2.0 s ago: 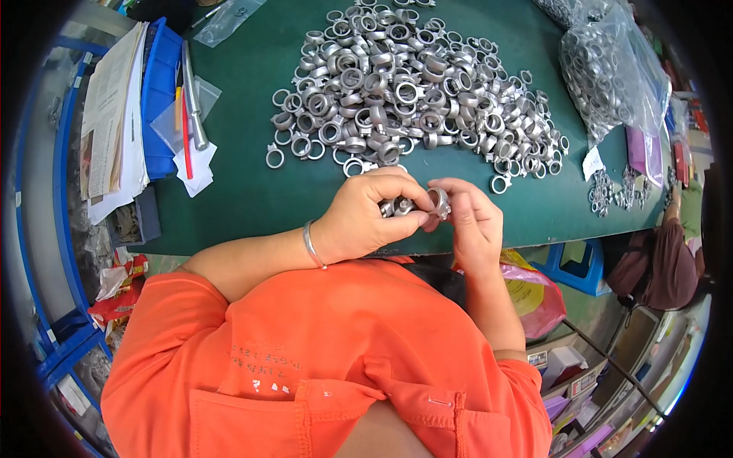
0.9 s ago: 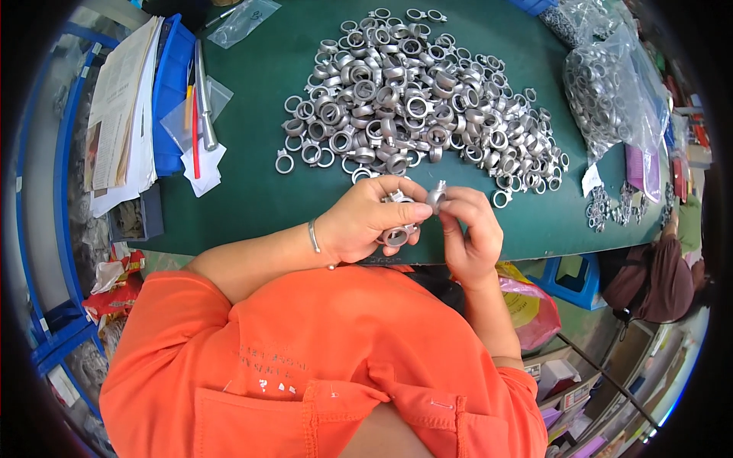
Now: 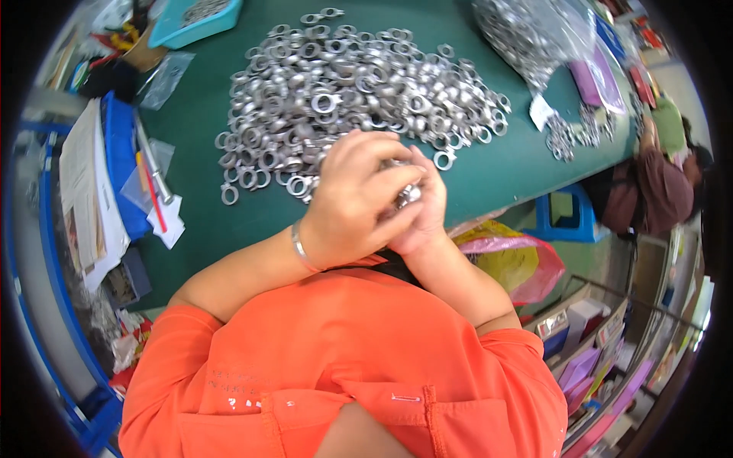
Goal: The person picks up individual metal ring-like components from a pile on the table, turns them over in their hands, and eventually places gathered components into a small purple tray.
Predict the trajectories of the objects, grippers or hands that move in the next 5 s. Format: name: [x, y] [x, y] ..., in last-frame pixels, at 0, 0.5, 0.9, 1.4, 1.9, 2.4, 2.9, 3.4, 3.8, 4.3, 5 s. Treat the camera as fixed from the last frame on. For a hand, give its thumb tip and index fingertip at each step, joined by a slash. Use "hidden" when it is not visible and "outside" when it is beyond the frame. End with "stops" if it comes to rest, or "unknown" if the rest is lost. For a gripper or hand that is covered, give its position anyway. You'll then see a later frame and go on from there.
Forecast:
bunch of metal rings: [404, 192] [495, 273] hidden hidden hidden hidden hidden hidden hidden hidden hidden
silver metal ring: [443, 160] [443, 160] [441, 161] [380, 196] [369, 197] hidden hidden hidden hidden hidden hidden
silver metal ring: hidden hidden hidden hidden hidden [344, 182] [351, 199] [389, 149] hidden hidden hidden
silver metal ring: hidden hidden hidden hidden hidden hidden hidden hidden hidden [350, 168] [348, 188]
bunch of metal rings: hidden hidden hidden hidden hidden hidden hidden hidden [284, 217] [294, 206] [310, 210]
left hand: [403, 195]/[413, 176] [350, 172]/[357, 158] [343, 186]/[347, 175] [375, 208]/[371, 194] [359, 201]/[361, 188] [298, 184]/[303, 187] [339, 196]/[345, 194] [325, 205]/[330, 200] [302, 209]/[305, 204] [322, 200]/[322, 191] [336, 206]/[336, 197]
right hand: [424, 148]/[392, 140] [518, 270]/[513, 269] [432, 170]/[444, 164] [384, 206]/[394, 199] [387, 210]/[386, 207] [353, 192]/[352, 185] [353, 214]/[365, 190] [400, 158]/[398, 151] [540, 17]/[545, 11] [359, 162]/[350, 153] [354, 193]/[343, 173]

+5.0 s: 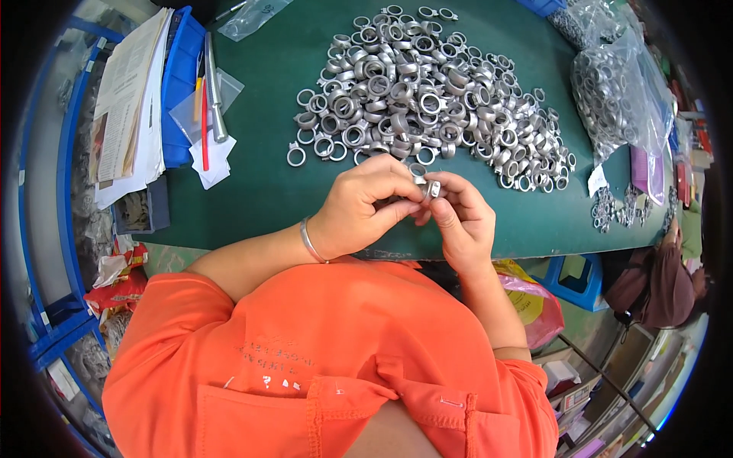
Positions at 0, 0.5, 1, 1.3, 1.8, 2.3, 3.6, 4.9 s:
silver metal ring: [431, 192] [416, 202] hidden hidden hidden hidden hidden hidden
silver metal ring: hidden hidden [422, 188] [428, 199] [443, 202] [428, 203] hidden hidden
bunch of metal rings: [381, 199] [394, 207] [372, 193] [387, 200] [384, 201] [387, 214] [379, 201] [384, 206]
left hand: [413, 205]/[418, 198] [406, 184]/[420, 184] [403, 193]/[403, 195] [416, 211]/[417, 207] [415, 207]/[417, 201] [404, 195]/[415, 200] [410, 206]/[411, 200] [411, 213]/[411, 204]
right hand: [435, 200]/[428, 176] [412, 220]/[426, 207] [424, 199]/[436, 186] [427, 212]/[439, 202] [437, 220]/[456, 200] [429, 217]/[436, 199] [426, 204]/[428, 196] [438, 201]/[434, 193]

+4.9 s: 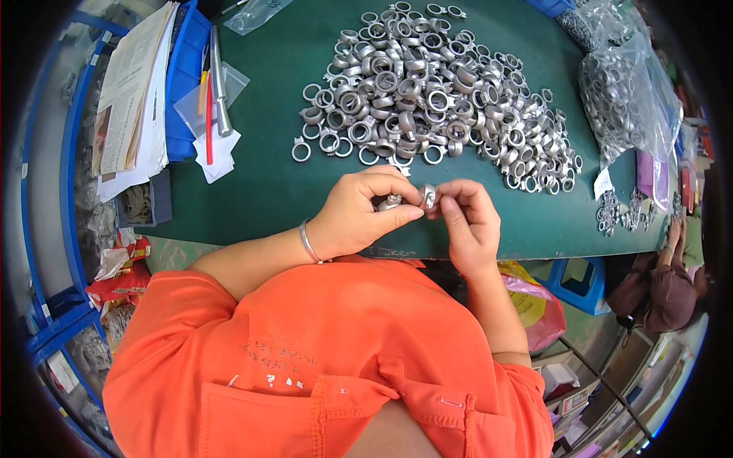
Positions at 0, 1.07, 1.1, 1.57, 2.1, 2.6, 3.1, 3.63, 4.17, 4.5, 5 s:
silver metal ring: hidden hidden hidden hidden [404, 150] [422, 177] [424, 189] hidden hidden hidden hidden
bunch of metal rings: [389, 203] [388, 192] [387, 194] [390, 219] [368, 198] [379, 178] [374, 178] [451, 191] [514, 318] hidden hidden
left hand: [416, 210]/[417, 202] [416, 205]/[417, 201] [416, 207]/[417, 203] [404, 193]/[418, 185] [378, 170]/[392, 178] [405, 187]/[409, 180] [401, 189]/[409, 186] [469, 201]/[482, 175] [369, 106]/[374, 86] [328, 163]/[317, 110] [380, 186]/[369, 156]
right hand: [443, 200]/[440, 191] [435, 198]/[439, 192] [437, 197]/[441, 187] [433, 208]/[436, 197] [411, 142]/[416, 138] [419, 192]/[422, 180] [428, 192]/[438, 191] [478, 156]/[451, 136] [525, 309]/[525, 307] [548, 257]/[561, 250] [425, 190]/[436, 176]

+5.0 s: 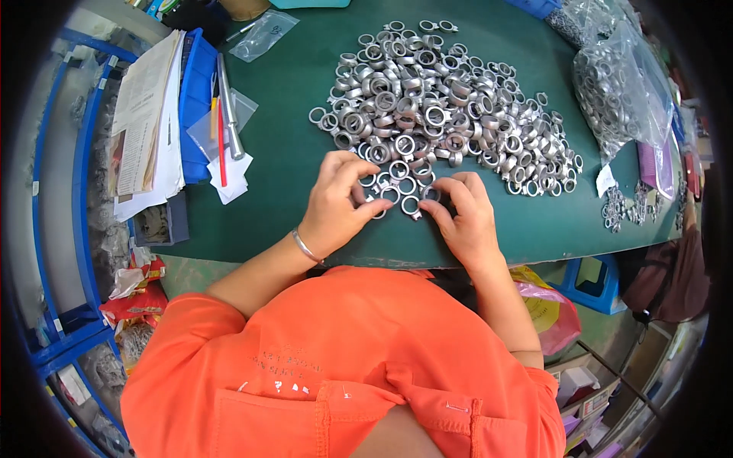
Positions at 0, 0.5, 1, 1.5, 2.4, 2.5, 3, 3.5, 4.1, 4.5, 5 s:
silver metal ring: hidden hidden hidden hidden [423, 172] [423, 172] [423, 172] [428, 173] [427, 211] hidden hidden
bunch of metal rings: hidden hidden hidden [387, 227] [392, 209] [391, 209] [389, 220] [388, 231] [388, 215] [394, 226] [376, 210]
left hand: [386, 201]/[374, 173] [404, 195]/[403, 189] [427, 221]/[426, 215] [409, 195]/[410, 222] [426, 216]/[422, 220] [422, 219]/[419, 217] [419, 234]/[423, 221] [406, 208]/[409, 213] [417, 220]/[418, 214] [401, 191]/[417, 202] [403, 203]/[402, 210]
right hand: [429, 202]/[439, 188] [443, 198]/[445, 187] [456, 192]/[446, 180] [438, 203]/[430, 195] [437, 234]/[436, 237] [449, 225]/[449, 225] [446, 211]/[431, 206] [437, 187]/[436, 173] [442, 209]/[436, 194] [437, 218]/[426, 208] [422, 228]/[428, 218]

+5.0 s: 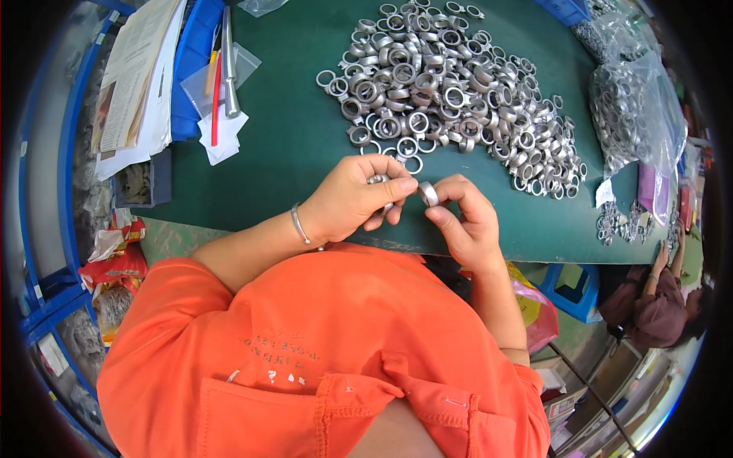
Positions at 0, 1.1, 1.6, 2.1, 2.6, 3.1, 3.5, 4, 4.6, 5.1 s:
silver metal ring: [428, 194] [394, 198] hidden hidden hidden hidden hidden hidden hidden hidden
silver metal ring: hidden hidden [430, 166] [426, 183] [428, 195] hidden hidden hidden hidden hidden
silver metal ring: hidden hidden hidden hidden [418, 168] [418, 168] [423, 179] [428, 192] [421, 192] hidden
bunch of metal rings: [380, 187] [376, 216] [367, 178] [380, 181] [386, 203] [382, 204] [373, 188] [384, 193] [368, 158] [538, 282]
left hand: [411, 183]/[408, 190] [393, 184]/[420, 187] [398, 182]/[396, 182] [412, 188]/[412, 190] [415, 212]/[414, 201] [393, 163]/[408, 179] [401, 175]/[399, 177] [415, 205]/[416, 201] [399, 145]/[392, 139] [372, 105]/[376, 108]
right hand: [426, 212]/[434, 202] [417, 216]/[425, 204] [428, 181]/[437, 173] [432, 207]/[437, 202] [452, 178]/[421, 180] [426, 192]/[429, 172] [425, 197]/[430, 191] [450, 180]/[431, 174] [458, 180]/[426, 166] [557, 280]/[555, 267]

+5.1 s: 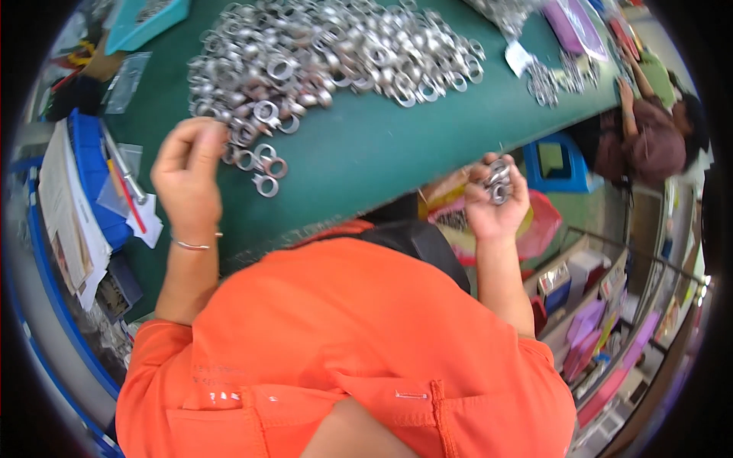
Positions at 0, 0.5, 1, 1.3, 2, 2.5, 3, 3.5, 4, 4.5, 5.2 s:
silver metal ring: hidden hidden [327, 155] [316, 180] [298, 205] hidden hidden hidden hidden hidden hidden
silver metal ring: hidden hidden hidden hidden hidden [302, 149] [309, 173] hidden hidden hidden hidden
silver metal ring: hidden hidden hidden hidden hidden hidden hidden hidden [296, 154] [296, 154] [315, 148]
bunch of metal rings: hidden hidden hidden hidden hidden [261, 170] [276, 195] [273, 198] [268, 182] [273, 196] [265, 177]
left hand: [210, 130]/[217, 129] [265, 173]/[244, 150] [291, 163]/[287, 158] [310, 197]/[306, 188] [286, 168]/[309, 188] [281, 161]/[286, 158] [298, 192]/[295, 187] [278, 167]/[291, 169] [295, 181]/[298, 178] [301, 197]/[296, 185] [267, 170]/[280, 151]
right hand: [516, 169]/[507, 157] [500, 181]/[515, 165] [329, 175]/[332, 162] [321, 191]/[318, 186] [324, 211]/[302, 219] [309, 162]/[310, 155] [318, 157]/[308, 153] [325, 148]/[304, 144] [314, 178]/[315, 173] [315, 180]/[316, 177] [333, 150]/[321, 138]

